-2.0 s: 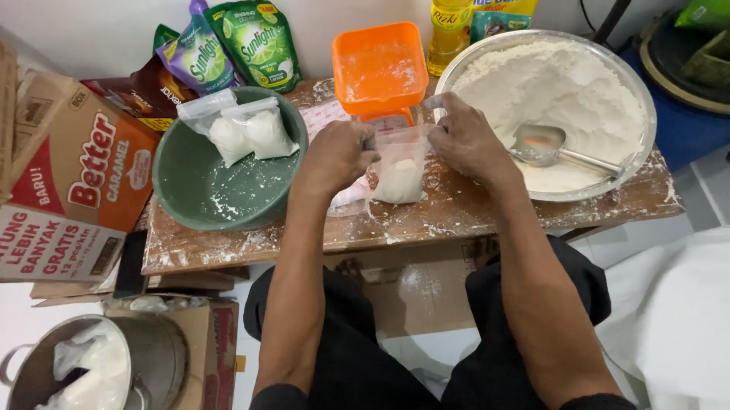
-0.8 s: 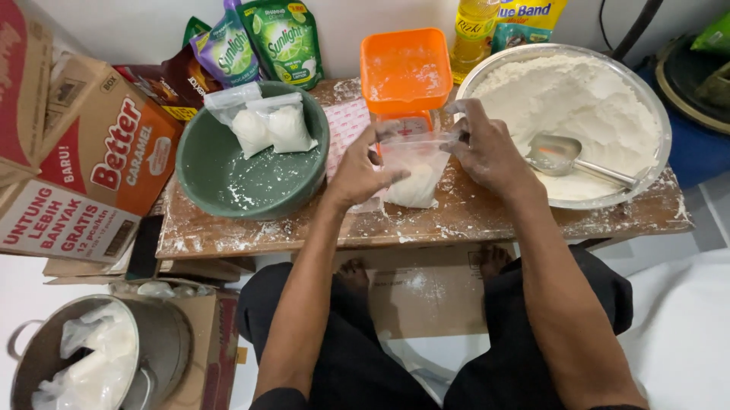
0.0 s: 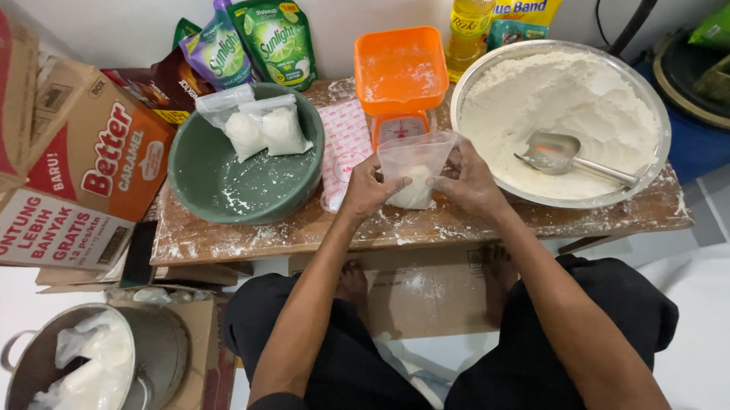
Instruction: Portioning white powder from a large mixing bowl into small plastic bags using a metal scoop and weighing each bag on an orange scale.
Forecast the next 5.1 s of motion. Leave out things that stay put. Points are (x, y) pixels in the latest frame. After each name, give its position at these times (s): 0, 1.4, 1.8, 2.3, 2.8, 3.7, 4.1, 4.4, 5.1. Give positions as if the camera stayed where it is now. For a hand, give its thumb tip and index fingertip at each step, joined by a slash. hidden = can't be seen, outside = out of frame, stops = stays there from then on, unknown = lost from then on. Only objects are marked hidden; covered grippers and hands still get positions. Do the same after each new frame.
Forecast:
left hand: (413, 179)/(401, 161) (409, 173)/(399, 160) (388, 145)/(379, 129) (377, 139)/(381, 135) (394, 152)/(388, 136) (389, 147)/(393, 141) (383, 147)/(395, 141) (401, 160)/(394, 144) (393, 153)/(396, 152)
right hand: (424, 181)/(444, 127) (437, 140)/(447, 107) (434, 143)/(446, 108) (439, 137)/(438, 134) (435, 145)/(434, 133) (439, 140)/(440, 133) (441, 146)/(432, 142) (439, 152)/(435, 148) (435, 149)/(437, 155)

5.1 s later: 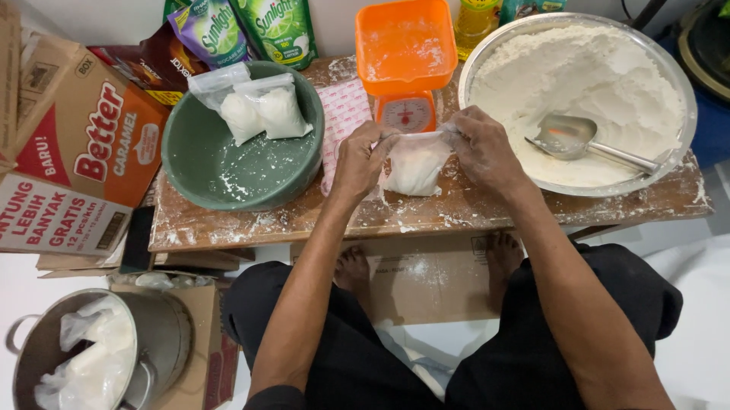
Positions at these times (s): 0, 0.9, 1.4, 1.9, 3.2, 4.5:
left hand: (398, 137)/(401, 136) (406, 152)/(404, 132) (399, 145)/(401, 141) (392, 139)/(399, 128) (405, 154)/(406, 149) (396, 153)/(391, 160)
right hand: (443, 133)/(445, 139) (444, 142)/(441, 137) (447, 136)/(443, 143) (444, 141)/(438, 140) (425, 157)/(430, 140) (453, 149)/(455, 151)

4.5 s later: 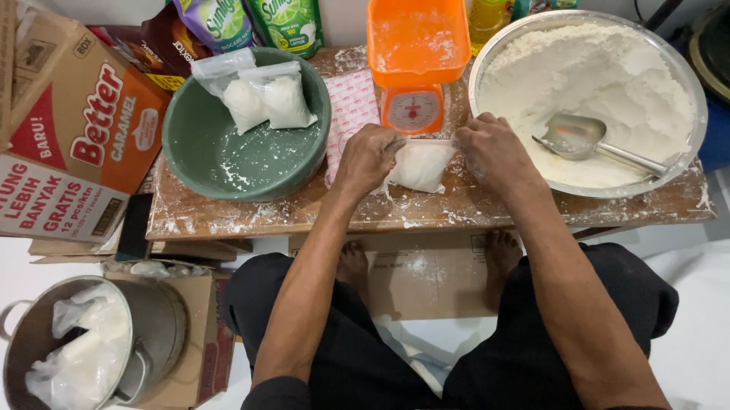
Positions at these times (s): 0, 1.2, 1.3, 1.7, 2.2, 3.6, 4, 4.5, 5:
small plastic bag of white powder: (421, 165) (422, 162) (422, 161) (414, 144) (371, 123) (228, 135) (229, 135) (230, 134) (223, 127)
left hand: (405, 145)/(400, 153) (407, 142)/(403, 148) (407, 140)/(404, 144) (395, 121)/(389, 127) (327, 86)/(319, 102) (170, 127)/(166, 133) (170, 124)/(166, 130) (173, 121)/(163, 119) (166, 119)/(143, 119)
right hand: (462, 144)/(463, 146) (450, 137)/(458, 145) (450, 132)/(458, 141) (445, 118)/(457, 121) (393, 81)/(412, 86) (216, 93)/(224, 97) (209, 92)/(212, 91) (212, 94)/(210, 87) (226, 89)/(227, 86)

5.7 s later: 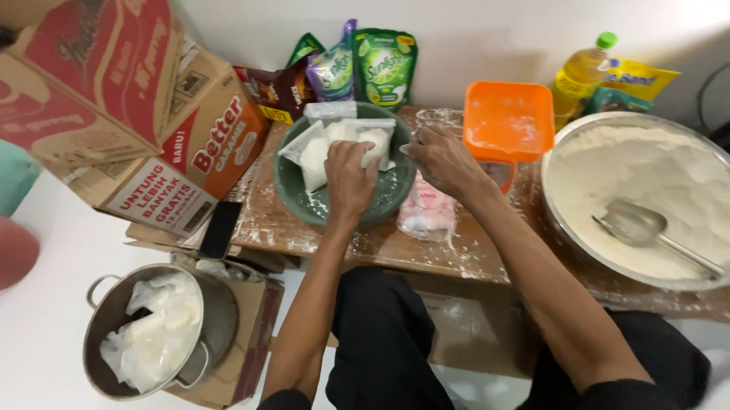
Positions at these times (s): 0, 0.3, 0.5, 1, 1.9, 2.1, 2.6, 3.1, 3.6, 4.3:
empty clear plastic bag: hidden hidden hidden hidden hidden hidden hidden (509, 202) (551, 214) (549, 230)
left hand: (378, 159)/(372, 146) (447, 181)/(447, 173) (462, 201)/(462, 197) (429, 232)/(425, 230) (442, 223)/(434, 222) (439, 217)/(436, 217) (443, 201)/(448, 198) (501, 186)/(502, 179) (555, 201)/(560, 206) (568, 195)/(568, 191)
right hand: (409, 156)/(415, 160) (453, 180)/(461, 183) (485, 201)/(492, 200) (507, 243)/(511, 240) (509, 243)/(512, 239) (505, 244)/(511, 239) (506, 242)/(511, 239) (507, 243)/(521, 204) (555, 209)/(556, 213) (575, 209)/(588, 222)

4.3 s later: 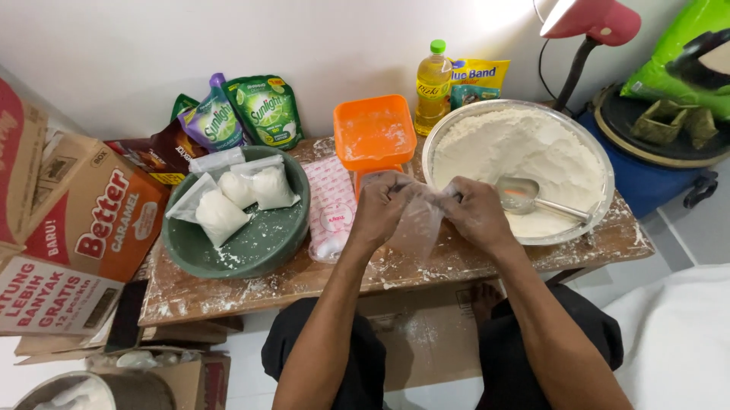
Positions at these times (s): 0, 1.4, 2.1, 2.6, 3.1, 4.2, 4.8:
empty clear plastic bag: (417, 221) (416, 214) (419, 208) (421, 203) (419, 203) (413, 201) (413, 202)
left hand: (420, 185)/(421, 181) (413, 189)/(412, 185) (410, 185)/(405, 177) (414, 185)/(413, 174) (410, 189)/(405, 177) (396, 184)/(396, 184) (393, 190)/(393, 199)
right hand: (432, 196)/(449, 205) (435, 194)/(436, 197) (423, 197)/(430, 196) (425, 188)/(425, 199) (432, 178)/(435, 187) (409, 200)/(427, 184) (424, 192)/(432, 176)

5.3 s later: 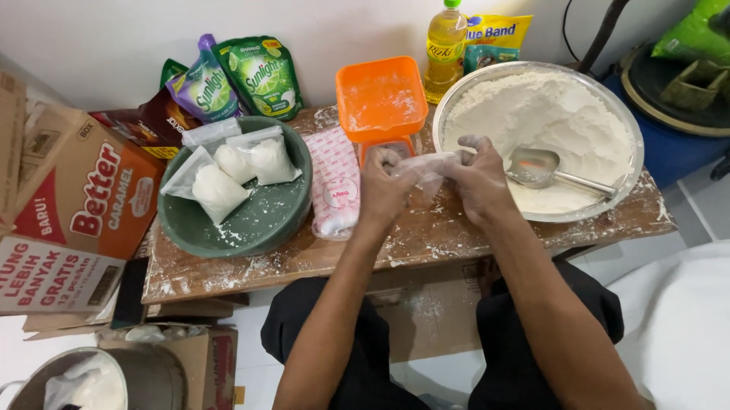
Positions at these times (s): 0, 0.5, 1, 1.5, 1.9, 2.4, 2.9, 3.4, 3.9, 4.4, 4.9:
empty clear plastic bag: (427, 172) (421, 173) (425, 174) (410, 177) (419, 179) (423, 180) (426, 177) (418, 180) (416, 176) (411, 178) (420, 182)
left hand: (420, 170)/(395, 164) (408, 153)/(406, 165) (411, 179)/(402, 169) (397, 163)/(396, 171) (400, 171)/(404, 180) (421, 174)/(408, 179) (414, 176)/(411, 180) (407, 172)/(398, 161) (409, 170)/(406, 178) (393, 171)/(393, 177) (416, 178)/(411, 198)
right hand: (436, 166)/(463, 142) (437, 185)/(446, 154) (442, 165)/(453, 160) (429, 172)/(425, 167) (445, 162)/(456, 146) (422, 177)/(445, 153) (420, 177)/(436, 156) (415, 173)/(429, 177) (430, 167)/(427, 154) (421, 168)/(422, 163) (414, 178)/(433, 160)

